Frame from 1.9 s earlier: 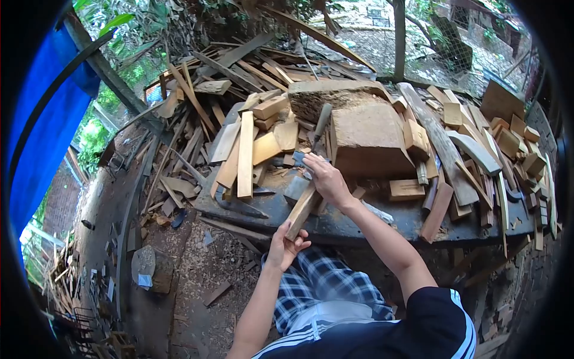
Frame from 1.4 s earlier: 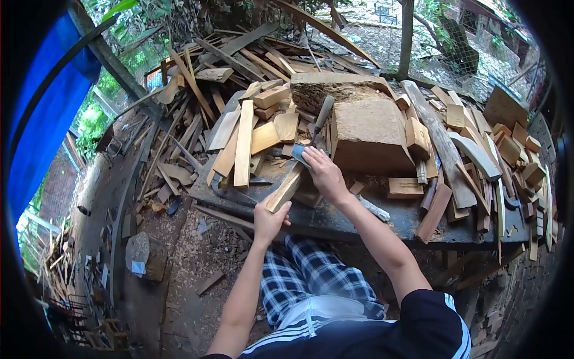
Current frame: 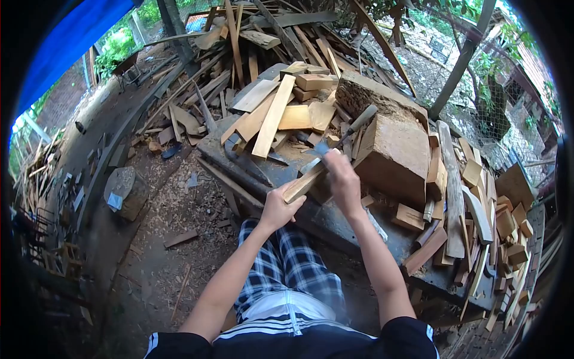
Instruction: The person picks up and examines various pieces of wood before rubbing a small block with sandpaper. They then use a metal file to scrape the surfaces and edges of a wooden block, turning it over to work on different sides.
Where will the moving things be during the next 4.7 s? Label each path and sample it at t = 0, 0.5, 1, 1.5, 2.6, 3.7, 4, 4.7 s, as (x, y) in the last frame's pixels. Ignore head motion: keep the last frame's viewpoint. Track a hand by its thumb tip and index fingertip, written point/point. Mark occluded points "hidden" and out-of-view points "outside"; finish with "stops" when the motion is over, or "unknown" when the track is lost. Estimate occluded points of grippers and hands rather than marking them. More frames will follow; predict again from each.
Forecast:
small wooden block: (307, 180) (310, 176) (305, 181) (313, 179) (325, 191) (311, 200) (310, 192) (306, 187)
dark blue sandpaper: (323, 150) (297, 172) (331, 152) (380, 198) (394, 215) stops
long metal file: (373, 223) (373, 223) (373, 223) (373, 223) (373, 223) (373, 223) (373, 223) (359, 196)
left hand: (304, 198)/(301, 182) (303, 198)/(302, 185) (303, 200)/(301, 186) (298, 192)/(302, 187) (321, 224)/(315, 187) (309, 219)/(301, 178) (308, 205)/(292, 173) (304, 204)/(287, 176)
right hand: (328, 170)/(325, 156) (313, 185)/(307, 171) (335, 172)/(336, 153) (382, 210)/(386, 196) (326, 215)/(330, 188) (325, 221)/(330, 191) (337, 219)/(340, 200) (368, 213)/(369, 209)

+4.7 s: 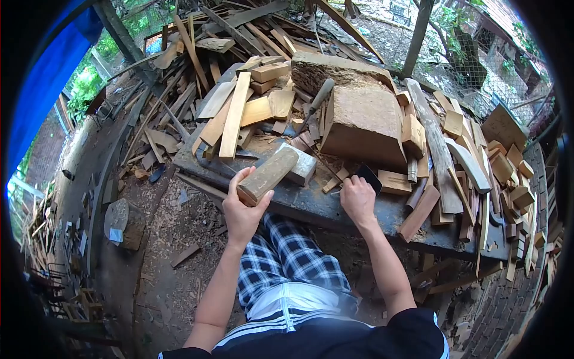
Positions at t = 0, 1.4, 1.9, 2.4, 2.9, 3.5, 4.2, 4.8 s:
long metal file: (334, 172) (252, 153) (266, 149) (278, 144) (273, 156) (279, 148) (290, 137) (285, 153)
left hand: (269, 192)/(248, 168) (269, 193)/(252, 173) (270, 192)/(254, 171) (270, 194)/(254, 172) (272, 192)/(255, 171) (274, 195)/(255, 176) (274, 192)/(255, 174) (277, 190)/(263, 170)
right hand: (347, 187)/(348, 183) (292, 199)/(275, 177) (292, 182)/(283, 167) (300, 172)/(292, 158) (297, 182)/(287, 166) (302, 180)/(293, 164) (305, 173)/(301, 160) (295, 188)/(289, 170)

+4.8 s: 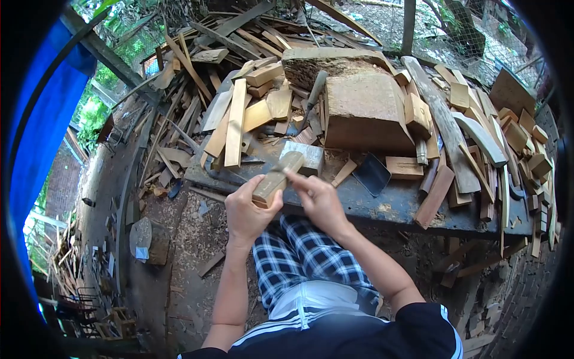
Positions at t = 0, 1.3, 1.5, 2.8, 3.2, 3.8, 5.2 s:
small wooden block: (278, 178) (304, 175) (307, 171) (310, 159) (306, 159) (309, 167) (320, 171)
long metal file: (269, 158) (326, 129) (325, 127) (319, 127) (315, 122) (301, 133) (303, 129)
pale grey support block: (304, 157) (322, 151) (324, 149) (335, 158) stops
left hand: (278, 193)/(262, 175) (295, 191)/(285, 173) (301, 183)/(289, 168) (311, 172)/(305, 153) (307, 173)/(292, 148) (312, 193)/(296, 174) (305, 171)/(326, 173)
right hand: (297, 188)/(288, 172) (325, 169)/(348, 149) (328, 168)/(352, 146) (341, 170)/(337, 152) (337, 157)/(332, 144) (329, 169)/(319, 152) (333, 160)/(322, 145)

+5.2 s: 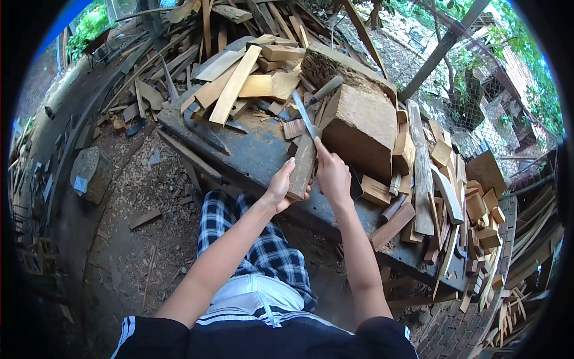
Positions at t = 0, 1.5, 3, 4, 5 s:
small wooden block: (303, 163) (277, 161) (278, 160) (278, 163) (278, 157)
long metal file: (306, 118) (256, 144) (262, 128) (270, 116) (272, 109)
left hand: (290, 158)/(307, 168) (262, 162)/(282, 167) (262, 165)/(282, 167) (262, 162)/(283, 166) (264, 157)/(278, 158)
right hand: (322, 158)/(317, 140) (289, 187)/(278, 169) (289, 170)/(279, 150) (290, 155)/(285, 138) (293, 155)/(288, 137)

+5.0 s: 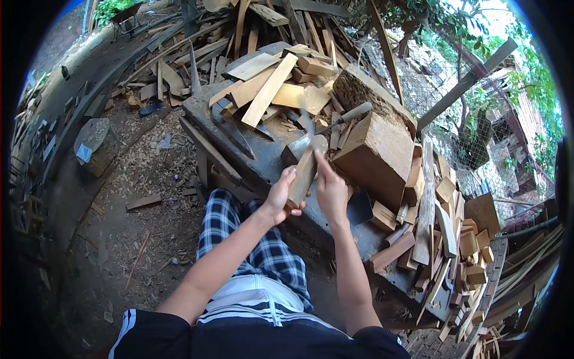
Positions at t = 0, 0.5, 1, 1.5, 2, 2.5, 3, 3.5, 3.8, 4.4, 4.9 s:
long metal file: (309, 124) (302, 125) (297, 135) (298, 138) (296, 130) (314, 114) (313, 113) (316, 114) (293, 139) (310, 123) (317, 116)
left hand: (292, 168)/(305, 172) (291, 167)/(302, 163) (290, 167)/(302, 161) (290, 163)/(303, 158) (290, 160)/(304, 161) (294, 164)/(302, 156) (293, 166)/(301, 159) (298, 163)/(306, 158) (291, 162)/(300, 157) stops
right hand: (321, 172)/(319, 154) (315, 171)/(312, 150) (313, 184)/(307, 162) (315, 185)/(309, 163) (315, 174)/(310, 153) (324, 159)/(322, 141) (323, 160)/(322, 144) (325, 158)/(325, 140) (312, 189)/(307, 167) (320, 170)/(318, 150) (325, 157)/(325, 138)

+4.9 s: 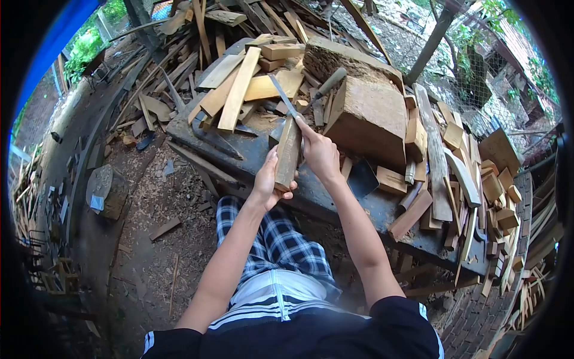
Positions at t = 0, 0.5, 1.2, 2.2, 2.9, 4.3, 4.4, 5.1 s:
long metal file: (285, 99) (261, 116) (269, 112) (278, 115) (296, 101) (296, 97) (298, 100) (313, 105)
left hand: (271, 152)/(284, 146) (268, 146)/(286, 152) (270, 152)/(291, 162) (276, 152)/(289, 158) (276, 153)/(297, 161) (291, 152)/(289, 142) (290, 151)/(287, 140) (287, 155)/(279, 136)
right hand: (307, 137)/(300, 118) (290, 159)/(282, 137) (298, 151)/(287, 131) (306, 155)/(297, 137) (311, 127)/(306, 114) (314, 135)/(310, 118) (315, 141)/(311, 122) (322, 124)/(319, 112)

